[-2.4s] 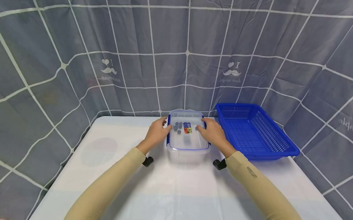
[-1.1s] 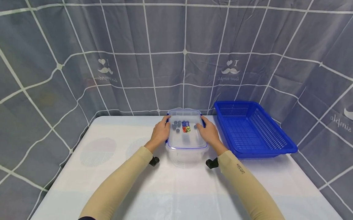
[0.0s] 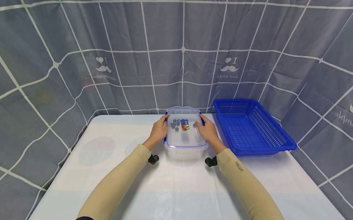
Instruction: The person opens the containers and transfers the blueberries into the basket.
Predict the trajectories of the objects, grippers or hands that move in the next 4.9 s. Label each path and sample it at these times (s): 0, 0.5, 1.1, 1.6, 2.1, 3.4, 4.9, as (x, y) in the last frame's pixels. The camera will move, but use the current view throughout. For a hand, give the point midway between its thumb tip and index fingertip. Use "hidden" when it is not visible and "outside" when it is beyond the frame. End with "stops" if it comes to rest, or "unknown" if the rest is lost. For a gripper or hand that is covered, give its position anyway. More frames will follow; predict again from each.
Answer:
clear plastic lid with blue trim: (185, 128) (185, 128) (185, 128) (185, 128) (185, 128) (185, 127) (182, 119)

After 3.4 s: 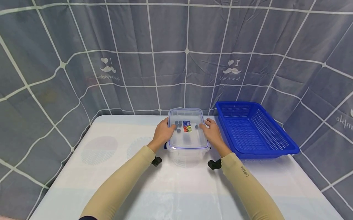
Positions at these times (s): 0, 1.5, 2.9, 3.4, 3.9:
clear plastic lid with blue trim: (187, 128) (184, 120) (147, 123) (137, 125) (134, 130)
left hand: (170, 121) (164, 112) (130, 116) (120, 119) (116, 125)
right hand: (202, 123) (199, 113) (163, 121) (153, 125) (148, 129)

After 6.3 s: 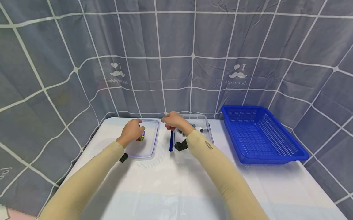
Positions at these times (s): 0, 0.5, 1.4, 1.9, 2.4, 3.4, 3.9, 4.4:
left hand: (140, 124) (159, 123) (174, 127) (173, 127) (174, 127) (174, 127) (174, 128) (176, 124)
right hand: (160, 121) (179, 118) (193, 125) (192, 128) (192, 129) (190, 132) (187, 133) (184, 132)

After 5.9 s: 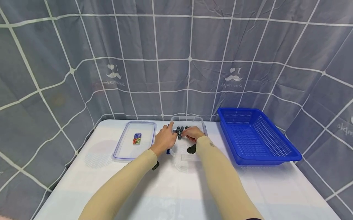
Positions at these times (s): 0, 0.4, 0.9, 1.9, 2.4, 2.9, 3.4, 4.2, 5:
blueberry: hidden hidden hidden hidden (184, 125) (195, 117) (213, 114) (232, 122) (233, 133)
right hand: (180, 134) (179, 134) (179, 134) (179, 133) (183, 124) (194, 116) (212, 113) (231, 122) (229, 120)

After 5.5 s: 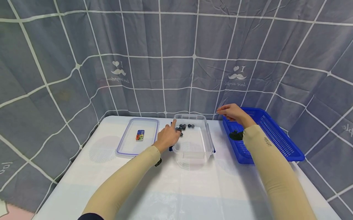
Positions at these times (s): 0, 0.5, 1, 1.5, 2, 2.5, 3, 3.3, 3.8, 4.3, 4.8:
blueberry: (181, 134) (181, 134) (181, 134) (181, 134) (181, 134) (181, 136) hidden hidden hidden hidden (181, 127)
right hand: (216, 112) (202, 114) (190, 117) (183, 123) (179, 130) (179, 134) (179, 135) (179, 135) (179, 135) (179, 133) (179, 128)

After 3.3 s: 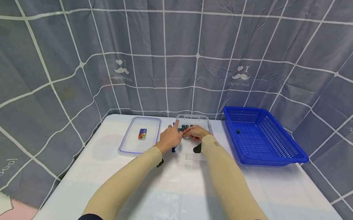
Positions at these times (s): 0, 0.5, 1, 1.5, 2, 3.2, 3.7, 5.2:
blueberry: hidden hidden hidden (184, 127) (186, 121) (217, 113) (231, 117) hidden
right hand: (182, 135) (182, 135) (181, 132) (182, 127) (185, 120) (216, 113) (230, 116) (239, 125)

